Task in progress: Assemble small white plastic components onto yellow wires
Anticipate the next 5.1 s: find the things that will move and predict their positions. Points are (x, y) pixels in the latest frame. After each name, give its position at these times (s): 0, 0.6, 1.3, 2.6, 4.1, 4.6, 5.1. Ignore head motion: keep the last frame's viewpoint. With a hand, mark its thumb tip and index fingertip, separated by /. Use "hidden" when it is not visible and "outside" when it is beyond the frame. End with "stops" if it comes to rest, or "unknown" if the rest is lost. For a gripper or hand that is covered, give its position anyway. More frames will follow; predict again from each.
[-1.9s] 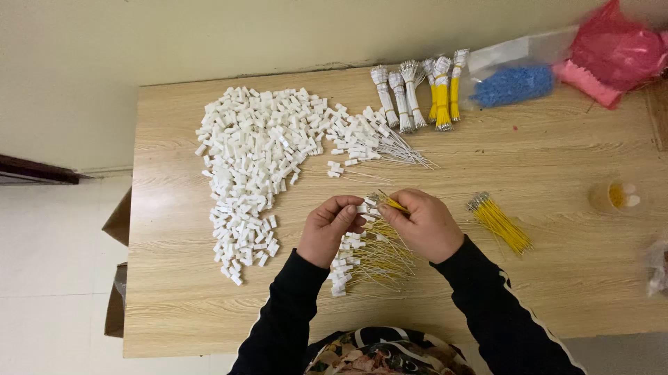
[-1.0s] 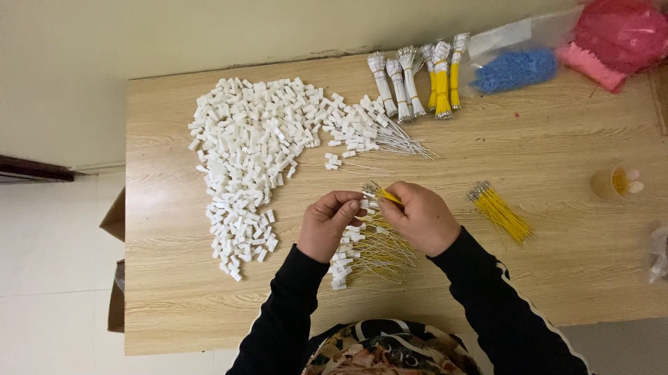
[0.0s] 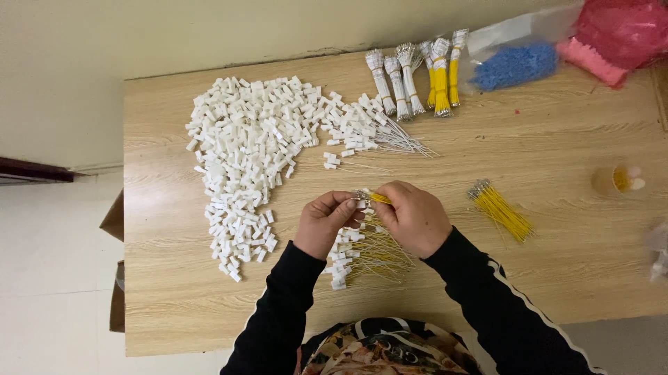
bunch of yellow wires: (379, 198) (393, 195) (387, 202) (386, 204) (398, 183) (405, 188) (389, 210)
white connector with white wire: (330, 166) (330, 166) (330, 166) (330, 166) (329, 175) (335, 184) (356, 212)
left hand: (353, 202)/(357, 200) (348, 202)/(354, 199) (351, 204)/(359, 200) (353, 203)/(358, 200) (331, 178)/(330, 170) (339, 187)/(335, 177) (347, 210)/(354, 203)
right hand: (374, 205)/(378, 196) (386, 202)/(390, 196) (377, 210)/(383, 205) (377, 212)/(382, 205) (389, 190)/(394, 197) (388, 197)/(389, 194) (375, 215)/(378, 208)

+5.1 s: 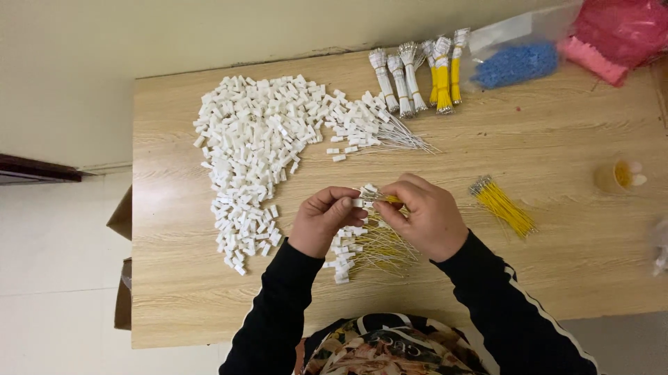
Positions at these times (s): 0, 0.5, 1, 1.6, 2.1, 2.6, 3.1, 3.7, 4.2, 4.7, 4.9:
bunch of yellow wires: (391, 198) (386, 198) (383, 201) (427, 156) (404, 175) (399, 185) (388, 199) (396, 194) (395, 197) (390, 199) (389, 200)
white connector with white wire: (339, 158) (339, 158) (339, 158) (343, 155) (341, 160) (338, 180) (365, 202) (360, 204) (364, 199) (367, 203) (367, 204)
left hand: (350, 200)/(357, 194) (349, 194)/(357, 191) (360, 201)/(363, 200) (342, 164)/(338, 155) (345, 166)/(341, 158) (349, 184)/(346, 174) (369, 199)/(369, 197) (369, 207)/(369, 197) (353, 193)/(362, 189) (360, 195)/(367, 205) (361, 192)/(368, 203)
right hand: (377, 204)/(380, 197) (376, 205)/(378, 202) (374, 207)/(379, 202) (420, 161)/(414, 158) (401, 180)/(403, 185) (391, 193)/(393, 193) (380, 204)/(379, 204) (381, 200)/(383, 194) (381, 202)/(385, 196) stops

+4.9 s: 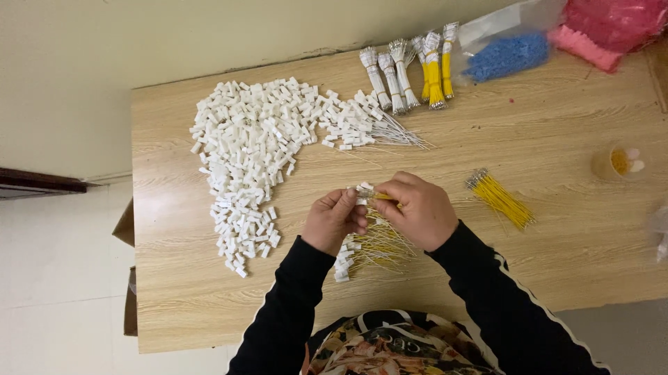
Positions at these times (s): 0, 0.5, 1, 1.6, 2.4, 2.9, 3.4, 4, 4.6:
bunch of yellow wires: (382, 196) (383, 192) (435, 156) (399, 163) (385, 191) (388, 193) (393, 188) stops
white connector with white wire: hidden hidden hidden (330, 153) (363, 196) (368, 201) (361, 192) stops
left hand: (355, 189)/(362, 200) (360, 188)/(369, 196) (354, 192)/(349, 179) (332, 159)/(332, 148) (358, 194)/(360, 196) (365, 193)/(367, 195) (353, 193)/(357, 180) (360, 201)/(362, 186) (356, 191)/(364, 185)
right hand: (376, 202)/(376, 194) (376, 198)/(380, 197) (423, 161)/(417, 168) (395, 170)/(395, 174) (378, 197)/(377, 196) (379, 198)/(380, 190) (380, 193)/(385, 188) (380, 198)/(385, 195) (381, 195)/(387, 193)

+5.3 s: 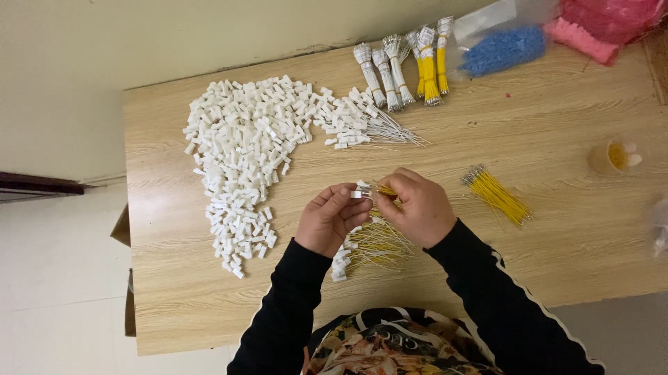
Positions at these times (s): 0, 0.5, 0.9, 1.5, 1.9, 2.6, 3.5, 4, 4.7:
bunch of yellow wires: (386, 191) (385, 203) (400, 194) (419, 183) (409, 165) (381, 183) (378, 185) (371, 188) (401, 167)
white connector with white wire: (356, 194) (365, 207) (360, 197) hidden hidden hidden hidden hidden hidden
white connector with white wire: hidden hidden hidden hidden (368, 143) (352, 189) (350, 194) (355, 194) hidden
left hand: (345, 191)/(354, 187) (357, 204)/(361, 201) (351, 204)/(352, 198) (362, 148)/(361, 138) (366, 146)/(366, 140) (349, 191)/(352, 183) (344, 192)/(351, 187) (350, 191)/(354, 188) (342, 158)/(337, 148)
right hand: (374, 195)/(380, 194) (375, 208)/(380, 206) (421, 162)/(413, 167) (407, 184)/(403, 180) (392, 167)/(392, 164) (367, 186)/(372, 180) (367, 188)/(369, 189) (363, 193)/(364, 190) (395, 167)/(394, 170)

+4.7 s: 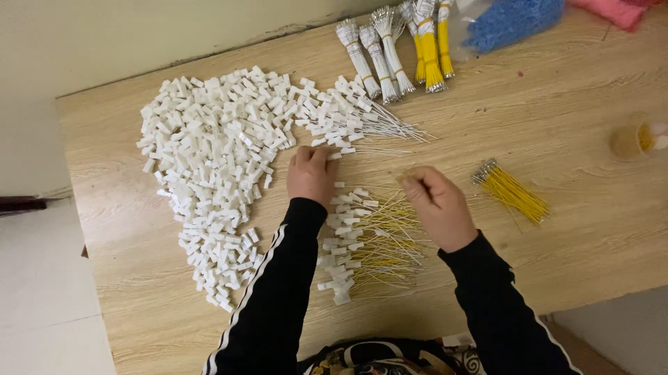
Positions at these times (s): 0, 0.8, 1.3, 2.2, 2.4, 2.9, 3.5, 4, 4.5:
bunch of yellow wires: (410, 181) (386, 211) (394, 213) (396, 222) (389, 216) (383, 209) (433, 162) (409, 194) (405, 209)
white connector with white wire: (334, 156) (361, 216) (366, 218) (360, 216) (359, 215) (363, 213) hidden hidden hidden
white connector with white wire: (348, 150) (348, 150) (348, 150) (348, 150) (348, 150) (348, 150) (350, 150) (349, 164) (346, 199)
left hand: (334, 163)/(327, 152) (353, 212)/(356, 206) (358, 213)/(363, 210) (349, 210)/(359, 208) (347, 208)/(356, 206) (356, 209)/(359, 208) (349, 165)/(348, 153) (349, 170)/(348, 159) (346, 208)/(344, 195)
right hand: (403, 181)/(402, 184) (371, 217)/(376, 208) (373, 215)/(376, 216) (377, 220)/(379, 214) (377, 219)/(376, 213) (373, 213)/(376, 210) (432, 168)/(422, 169) (391, 199)/(390, 195) (381, 212)/(382, 204)

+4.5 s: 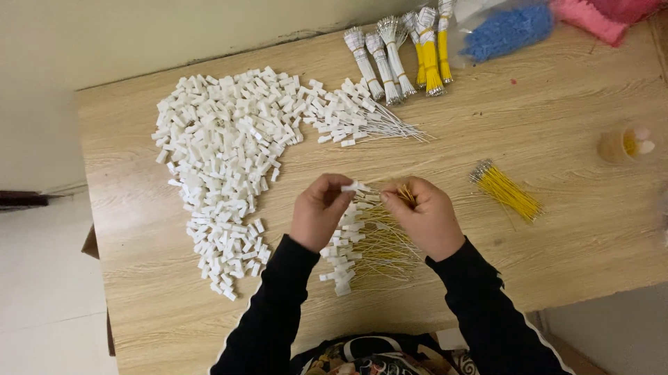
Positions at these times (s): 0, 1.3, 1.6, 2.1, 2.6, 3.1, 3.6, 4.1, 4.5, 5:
bunch of yellow wires: (406, 194) (391, 201) (380, 198) (388, 192) (395, 186) (388, 198) (403, 199) (395, 202) (390, 203) (386, 201)
white connector with white wire: (350, 187) (363, 199) (361, 199) hidden hidden hidden hidden hidden hidden hidden
white connector with white wire: (348, 143) (348, 143) (348, 143) (350, 141) (346, 157) (358, 196) (359, 199) stops
left hand: (350, 196)/(348, 183) (356, 199)/(360, 190) (354, 199)/(357, 192) (350, 155)/(348, 142) (350, 164)/(347, 153) (355, 193)/(358, 191) (363, 201)/(364, 188) (359, 202)/(364, 190) (360, 204)/(366, 193) (361, 204)/(368, 195)
right hand: (383, 196)/(385, 189) (381, 200)/(384, 202) (374, 202)/(379, 200) (381, 191)/(382, 195) (386, 188)/(384, 187) (380, 206)/(380, 202) (383, 205)/(381, 202) (384, 201)/(387, 197) (379, 205)/(378, 199) (378, 204)/(380, 202)

